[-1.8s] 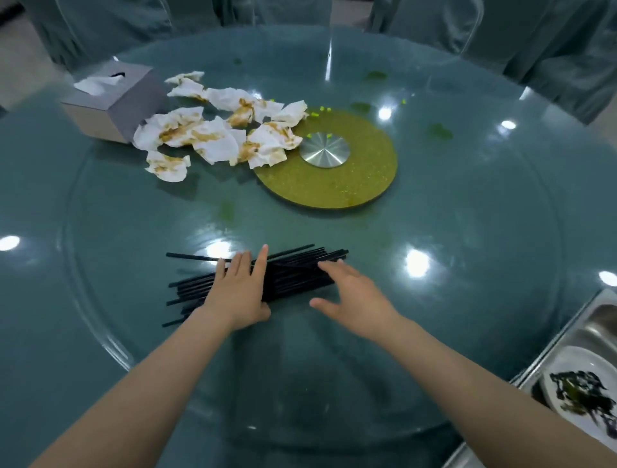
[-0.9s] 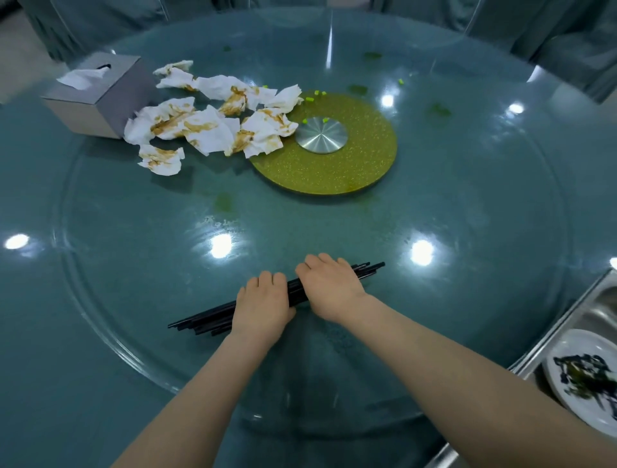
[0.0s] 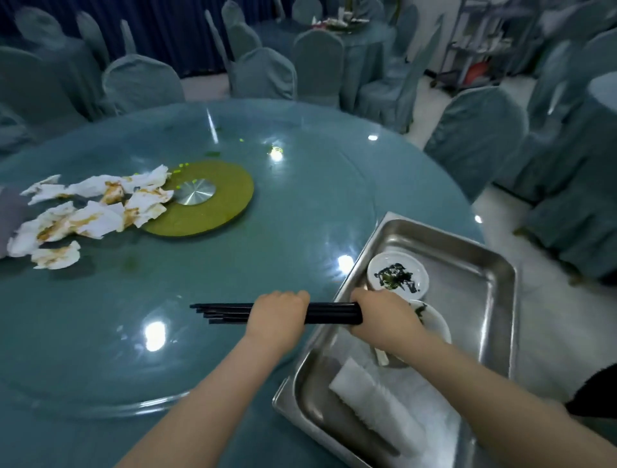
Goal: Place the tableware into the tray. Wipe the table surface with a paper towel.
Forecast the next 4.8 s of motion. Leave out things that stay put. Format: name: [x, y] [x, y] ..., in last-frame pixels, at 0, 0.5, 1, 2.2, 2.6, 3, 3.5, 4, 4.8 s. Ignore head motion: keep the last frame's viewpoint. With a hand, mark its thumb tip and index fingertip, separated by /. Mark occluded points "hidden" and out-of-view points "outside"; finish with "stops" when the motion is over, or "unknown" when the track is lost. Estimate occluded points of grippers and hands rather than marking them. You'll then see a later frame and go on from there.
bundle of black chopsticks: [294, 313] [381, 322] [422, 328] [379, 295] [375, 286] [361, 289] stops
left hand: [298, 309]/[300, 304] [411, 327]/[423, 315] [375, 297]/[385, 258] [303, 305]/[300, 273] [279, 306]/[274, 278] [261, 311]/[257, 284] [198, 321]/[193, 296] [103, 365]/[99, 344] [130, 370]/[126, 351]
right hand: [347, 319]/[355, 313] [427, 359]/[421, 334] [408, 331]/[414, 332] [364, 296]/[363, 292] [366, 289]/[365, 283] [353, 288]/[351, 288] [328, 258]/[330, 254] [209, 346]/[205, 322] [264, 335]/[249, 306]

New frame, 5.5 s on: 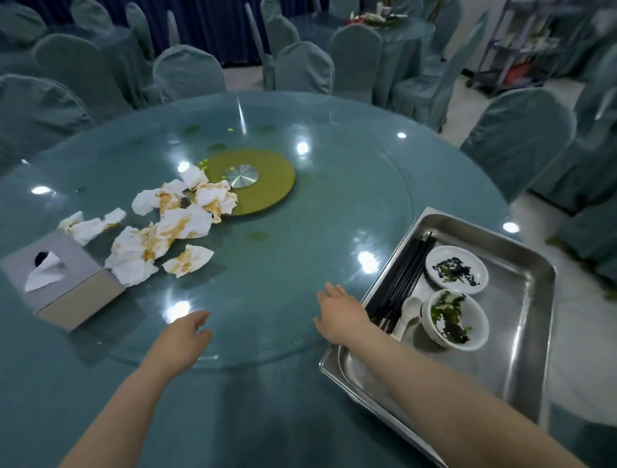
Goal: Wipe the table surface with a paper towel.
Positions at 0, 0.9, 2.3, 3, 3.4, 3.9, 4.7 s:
small stained napkin bunch: [91, 226] [91, 226] [218, 267] [299, 225] [444, 267] [516, 279] [510, 312]
crumpled stained napkin bunch: [157, 243] [157, 243] [287, 234] [375, 228] [527, 281] [580, 262] [597, 255]
left hand: [209, 329]/[207, 309] [177, 290]/[174, 275] [209, 297]/[224, 284] [273, 238]/[287, 227] [401, 266]/[419, 260] [491, 273]/[509, 271] [465, 278]/[463, 262]
right hand: [317, 315]/[322, 290] [268, 282]/[269, 247] [297, 252]/[291, 253] [372, 233]/[362, 225] [482, 286]/[475, 279] [529, 278]/[519, 273] [490, 262]/[491, 245]

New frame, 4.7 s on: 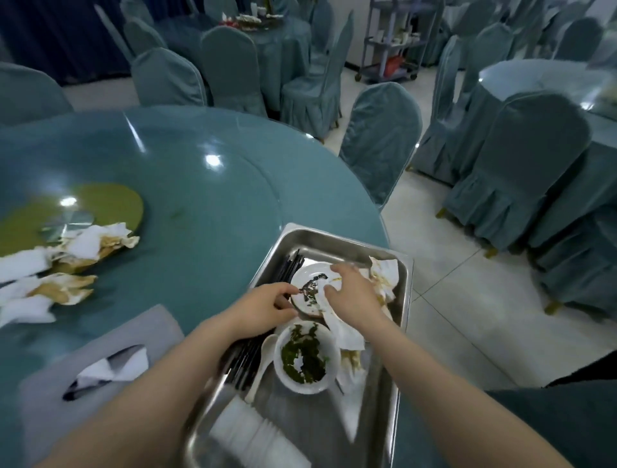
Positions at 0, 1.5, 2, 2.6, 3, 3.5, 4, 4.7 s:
large sauce-stained napkin bunch: [58, 268] [58, 268] [45, 283] [44, 287] [37, 263] [37, 299] [51, 288] [39, 231]
left hand: [298, 312]/[301, 291] [60, 277]/[13, 257] outside outside outside outside outside outside
right hand: [326, 284]/[330, 263] [64, 264]/[73, 229] [86, 235]/[77, 239] [21, 264]/[31, 256] [33, 233]/[30, 227] [30, 325]/[44, 281] [76, 292]/[63, 276] [64, 243]/[51, 231]

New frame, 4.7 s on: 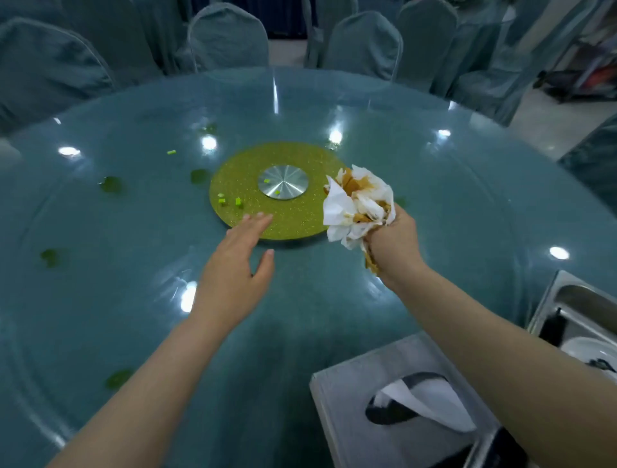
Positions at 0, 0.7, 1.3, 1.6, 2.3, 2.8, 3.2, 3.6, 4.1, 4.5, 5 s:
large sauce-stained napkin bunch: [359, 207] outside outside outside outside stops
white paper towel: [424, 400] [424, 400] [424, 400] [424, 400] [418, 410] [466, 420] outside outside outside [404, 464] outside
left hand: [268, 249]/[270, 210] [533, 365]/[551, 312] outside outside outside/[333, 427] outside/[302, 395] outside/[305, 420] outside/[240, 429] outside/[213, 451] outside/[269, 452] outside/[263, 414]
right hand: [356, 224]/[352, 207] outside outside outside [422, 430]/[421, 385] [530, 354]/[520, 363] [482, 406]/[511, 425] [344, 440]/[303, 412] [358, 435]/[320, 423] [387, 375]/[367, 367] [393, 403]/[361, 385]

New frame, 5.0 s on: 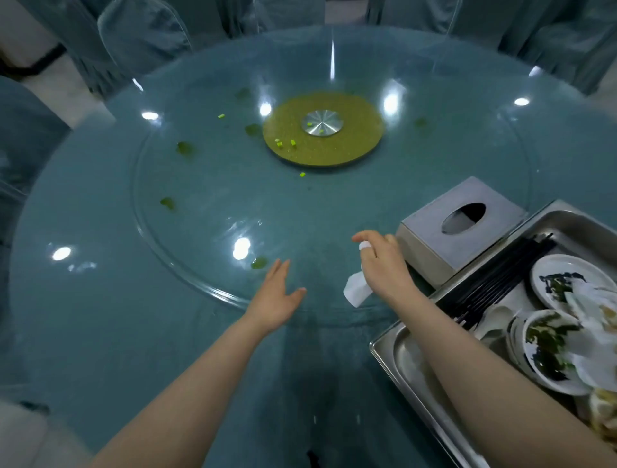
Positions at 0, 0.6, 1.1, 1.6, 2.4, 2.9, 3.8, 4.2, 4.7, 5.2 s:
white paper towel: [359, 282] [345, 250] [361, 245] [331, 284] [356, 272] [364, 248] [320, 288] [343, 256] [354, 281] [355, 212]
left hand: [304, 285]/[286, 256] [269, 291]/[244, 254] [301, 306]/[277, 255] [302, 305]/[293, 257] [297, 269]/[292, 240] [274, 297]/[261, 249] [307, 302]/[288, 253] [312, 301]/[295, 258] [306, 279]/[286, 234] [286, 281]/[254, 228]
right hand: [369, 244]/[351, 237] [358, 240]/[353, 229] [366, 247]/[369, 237] [345, 284]/[331, 282] [375, 279]/[360, 274] [381, 255]/[374, 249] [334, 287]/[318, 288] [362, 269]/[344, 257] [369, 285]/[352, 281] [369, 217]/[361, 210]

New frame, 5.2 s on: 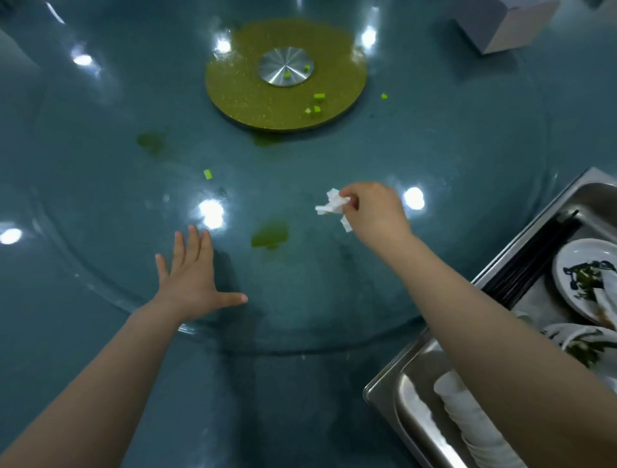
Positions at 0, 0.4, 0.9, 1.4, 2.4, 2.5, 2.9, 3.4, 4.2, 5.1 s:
white paper towel: [335, 206] [314, 201] [324, 263] [317, 187] [402, 313] [443, 322] outside outside hidden hidden
left hand: [249, 297]/[200, 228] [277, 313]/[230, 241] [295, 311]/[248, 243] [271, 317]/[252, 244] [220, 343]/[196, 290] [229, 347]/[207, 292] [296, 342]/[284, 291] [391, 314]/[382, 272] [292, 254]/[285, 231] [281, 265]/[277, 242]
right hand: [353, 205]/[342, 195] [335, 206]/[322, 196] [343, 255]/[323, 249] [335, 196]/[320, 181] [416, 309]/[397, 314] [464, 327]/[441, 315] outside outside [431, 243]/[436, 216] [367, 285]/[348, 265]

